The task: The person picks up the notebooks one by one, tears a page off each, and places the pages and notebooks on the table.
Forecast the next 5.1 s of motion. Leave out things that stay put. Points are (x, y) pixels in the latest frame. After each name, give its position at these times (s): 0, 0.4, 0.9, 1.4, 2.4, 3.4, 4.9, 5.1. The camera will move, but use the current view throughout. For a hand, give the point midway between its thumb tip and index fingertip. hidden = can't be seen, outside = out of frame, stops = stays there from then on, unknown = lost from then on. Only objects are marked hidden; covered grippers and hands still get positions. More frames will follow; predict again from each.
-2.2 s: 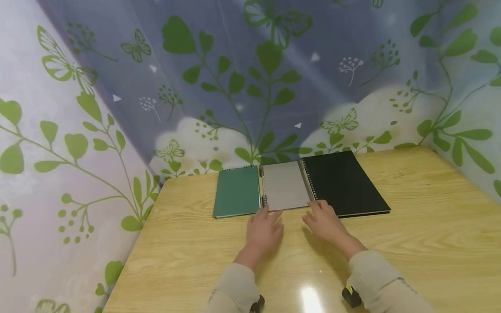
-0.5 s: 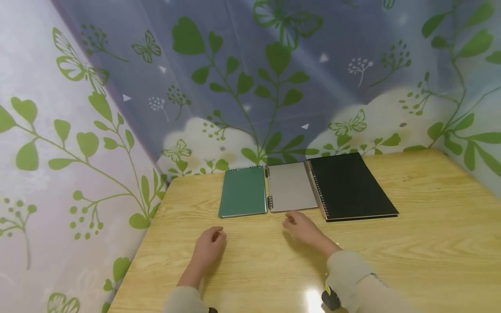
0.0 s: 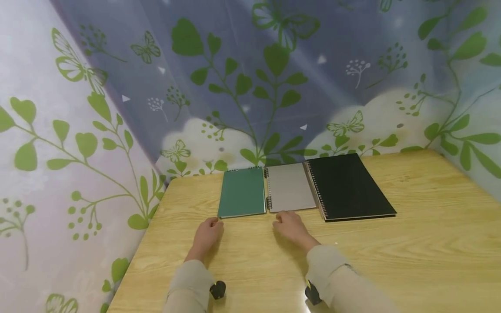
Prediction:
green spiral notebook: (243, 192) (243, 192) (243, 193) (244, 192) (237, 195) (233, 236) stops
left hand: (220, 217) (221, 213) (223, 210) (226, 207) (219, 212) (211, 257) (211, 253) (208, 243)
right hand: (273, 216) (267, 214) (264, 214) (266, 207) (259, 206) (257, 244) (261, 241) (262, 234)

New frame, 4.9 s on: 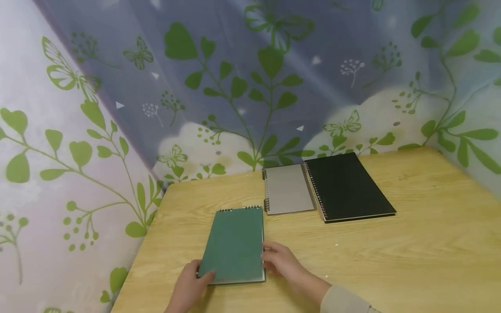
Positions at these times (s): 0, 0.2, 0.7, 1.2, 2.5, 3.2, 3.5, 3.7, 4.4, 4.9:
green spiral notebook: (235, 244) (235, 243) (236, 239) (236, 244) (237, 219) (239, 219) stops
left hand: (211, 259) (207, 249) (203, 227) (207, 216) (223, 205) (226, 207) (229, 209) (230, 209) (237, 209) (236, 211)
right hand: (261, 244) (262, 238) (259, 254) (260, 258) stops

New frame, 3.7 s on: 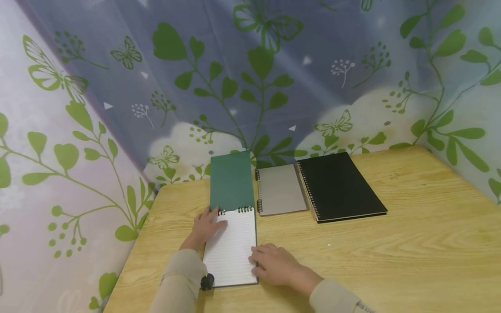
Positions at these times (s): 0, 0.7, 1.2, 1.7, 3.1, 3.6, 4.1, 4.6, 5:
white lined notebook page: (232, 247) (232, 247) (232, 247) (232, 247) (232, 246) (229, 234) (227, 232) (225, 230) (216, 229)
left hand: (223, 210) (229, 210) (229, 212) (237, 248) (231, 249) (218, 241) (213, 242) (210, 239) (201, 232)
right hand: (251, 259) (251, 262) (252, 262) (249, 261) (252, 242) (255, 222) (251, 209) stops

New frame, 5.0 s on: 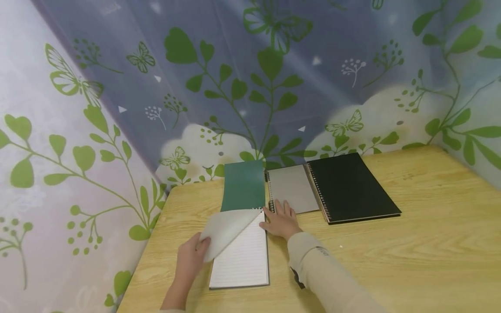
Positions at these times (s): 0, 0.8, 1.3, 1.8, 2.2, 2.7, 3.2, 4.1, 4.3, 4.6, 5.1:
white lined notebook page: (226, 230) (224, 228) (224, 229) (222, 229) (220, 228) (216, 226) (212, 226) (204, 227) (202, 225) (199, 225) (198, 223)
left hand: (211, 232) (207, 229) (206, 231) (205, 232) (203, 231) (201, 231) (197, 231) (190, 236) (187, 236) (184, 235) (183, 233)

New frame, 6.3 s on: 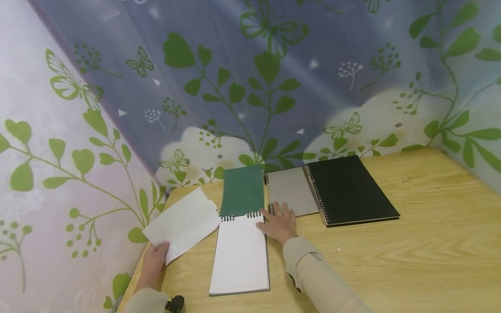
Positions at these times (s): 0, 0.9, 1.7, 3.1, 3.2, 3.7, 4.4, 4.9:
white lined notebook page: (182, 224) (167, 224) (161, 220) (181, 236) (180, 236) (173, 239) stops
left hand: (172, 235) (163, 237) (161, 227) (196, 244) (195, 244) (195, 227) (224, 202) (224, 200)

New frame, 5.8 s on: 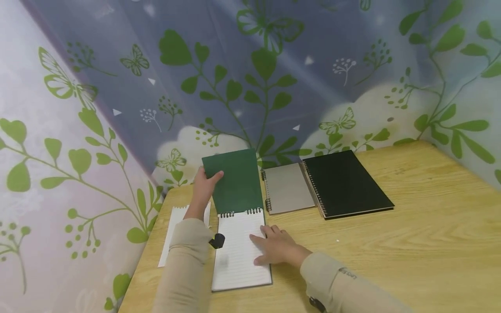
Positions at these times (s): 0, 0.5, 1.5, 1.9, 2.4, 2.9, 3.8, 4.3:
green spiral notebook: (240, 223) (240, 225) (240, 241) (239, 241) (240, 241) (241, 242) (233, 242) (233, 242)
left hand: (218, 167) (217, 165) (215, 209) (222, 237) (234, 257) (239, 260) (270, 195) (272, 194)
right hand: (252, 244) (252, 243) (250, 239) (257, 235) (280, 220) (300, 210) (311, 195) (310, 198)

